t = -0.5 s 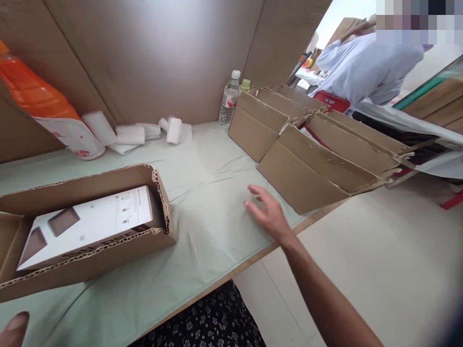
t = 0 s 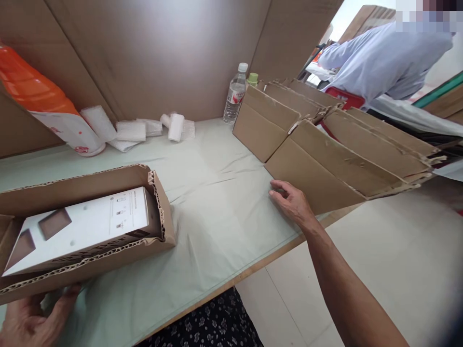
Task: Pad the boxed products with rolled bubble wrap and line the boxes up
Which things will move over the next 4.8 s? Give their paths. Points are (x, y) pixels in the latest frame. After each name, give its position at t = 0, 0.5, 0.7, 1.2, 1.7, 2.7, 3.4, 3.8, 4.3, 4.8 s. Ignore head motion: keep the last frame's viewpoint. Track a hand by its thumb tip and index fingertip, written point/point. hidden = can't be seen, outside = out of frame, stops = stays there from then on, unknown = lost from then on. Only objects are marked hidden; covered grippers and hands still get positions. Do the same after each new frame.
cardboard box with white product carton: (79, 233) (75, 234) (84, 228) (110, 182) (122, 184) (106, 183) (89, 184) (87, 158) stops
bubble wrap strip: (176, 127) (176, 127) (176, 127) (176, 127) (183, 121) (171, 188) (171, 188) (180, 179) (177, 209) (190, 226)
right hand: (271, 191)/(268, 183) (259, 199)/(257, 193) (188, 239)/(177, 212) (183, 160)/(184, 154) (186, 132)/(189, 133) unknown

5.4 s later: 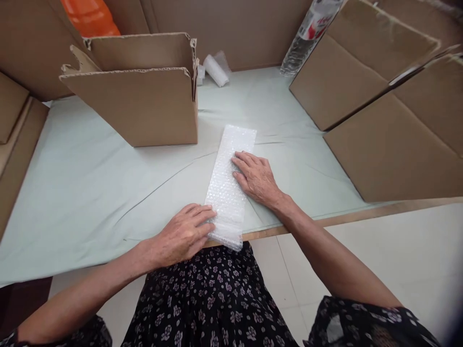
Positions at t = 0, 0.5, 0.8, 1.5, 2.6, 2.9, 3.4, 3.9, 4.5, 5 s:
bubble wrap strip: (230, 186) (235, 173) (237, 167) (237, 167) (234, 174) (230, 181) (226, 192) (220, 179) (214, 196) (220, 204)
left hand: (206, 236)/(216, 230) (219, 197)/(221, 180) (223, 201)/(225, 179) (217, 203)/(225, 180) (223, 197)/(227, 182) (213, 204)/(222, 192) (215, 206)/(224, 190) (205, 185)/(202, 168) (216, 198)/(215, 181) (213, 206)/(222, 180)
right hand: (236, 172)/(230, 161) (251, 172)/(243, 162) (236, 227)/(228, 214) (241, 212)/(233, 208) (241, 212)/(236, 204) (242, 209)/(235, 200) (236, 209)/(230, 199) (235, 194)/(229, 185) (236, 205)/(221, 201) (241, 197)/(234, 172)

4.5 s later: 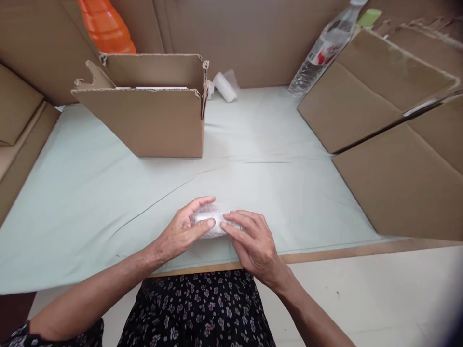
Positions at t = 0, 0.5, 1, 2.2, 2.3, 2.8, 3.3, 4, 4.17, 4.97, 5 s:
cardboard box with white product carton: (150, 109) (150, 109) (150, 109) (145, 109) (143, 107) (137, 107) (137, 100) (226, 144) (182, 151) (243, 146) (248, 144)
bubble wrap strip: (214, 221) (222, 230) (227, 213) (206, 63) (206, 88) (210, 114) (301, 147) stops
left hand: (216, 221)/(216, 201) (212, 229)/(223, 201) (203, 224)/(197, 185) (111, 124)/(123, 113) (112, 122)/(123, 111) (115, 121)/(123, 109) (81, 119)/(35, 77) (167, 164)/(164, 139) (129, 172)/(123, 151) (213, 169)/(202, 150) (219, 166)/(208, 146)
right hand: (236, 230)/(221, 225) (243, 222)/(237, 194) (220, 214)/(217, 202) (191, 13)/(181, 8) (197, 46)/(181, 55) (208, 97)/(192, 113) (217, 61)/(206, 65) (253, 176)/(259, 151) (228, 186)/(232, 152) (267, 193)/(273, 172) (272, 189)/(278, 169)

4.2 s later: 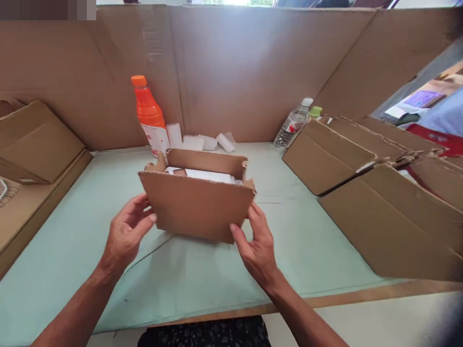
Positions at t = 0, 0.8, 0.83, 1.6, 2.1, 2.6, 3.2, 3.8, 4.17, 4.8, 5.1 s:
cardboard box with white product carton: (199, 198) (242, 192) (246, 190) (300, 163) (297, 164) (307, 165) stops
left hand: (158, 213)/(154, 195) (220, 211)/(210, 194) (225, 208)/(215, 190) (282, 195)/(277, 179) (267, 168)/(263, 154) (277, 174)/(271, 156) (282, 231)/(285, 218) (207, 249)/(212, 232) (187, 260)/(194, 249) (57, 199)/(64, 190) (6, 148)/outside
right hand: (234, 228)/(237, 201) (265, 234)/(269, 215) (269, 231)/(273, 212) (292, 216)/(298, 199) (293, 215)/(301, 197) (293, 216)/(300, 200) (294, 215)/(291, 206) (273, 222)/(271, 210) (196, 235)/(188, 221) (147, 239)/(139, 231) (149, 235)/(142, 231)

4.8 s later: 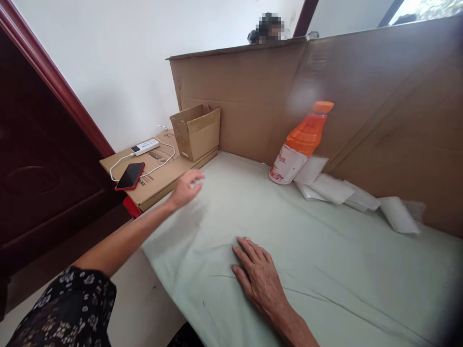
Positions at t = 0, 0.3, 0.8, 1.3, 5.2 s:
cardboard box with red snack packets: (197, 132) (197, 132) (200, 133) (214, 168) hidden
left hand: (201, 183)/(206, 179) (193, 137)/(191, 116) (195, 131)/(194, 128) (206, 169)/(201, 169) unknown
right hand: (236, 262)/(230, 247) (241, 263)/(234, 250) (245, 262)/(237, 253) (251, 259)/(245, 248) outside

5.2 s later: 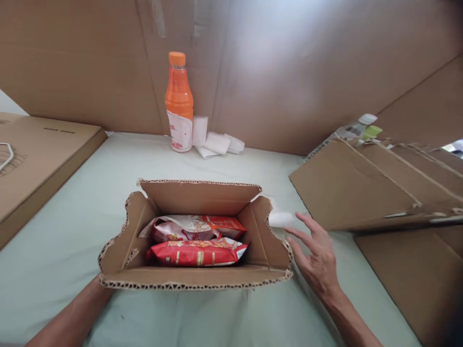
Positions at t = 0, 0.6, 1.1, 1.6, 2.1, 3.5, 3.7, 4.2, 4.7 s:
cardboard box with red snack packets: hidden (192, 235) (190, 188) (212, 200) stops
bubble wrap strip: (284, 220) (284, 220) (284, 220) (270, 230) (269, 236) (265, 264) (264, 262) (268, 251) (269, 257)
right hand: (287, 236)/(282, 229) (237, 262)/(238, 242) (251, 232)/(247, 213) (297, 253)/(281, 234) (294, 267)/(284, 261) (273, 312)/(264, 312) (272, 317)/(261, 316) (278, 287)/(274, 273) (273, 300)/(265, 294)

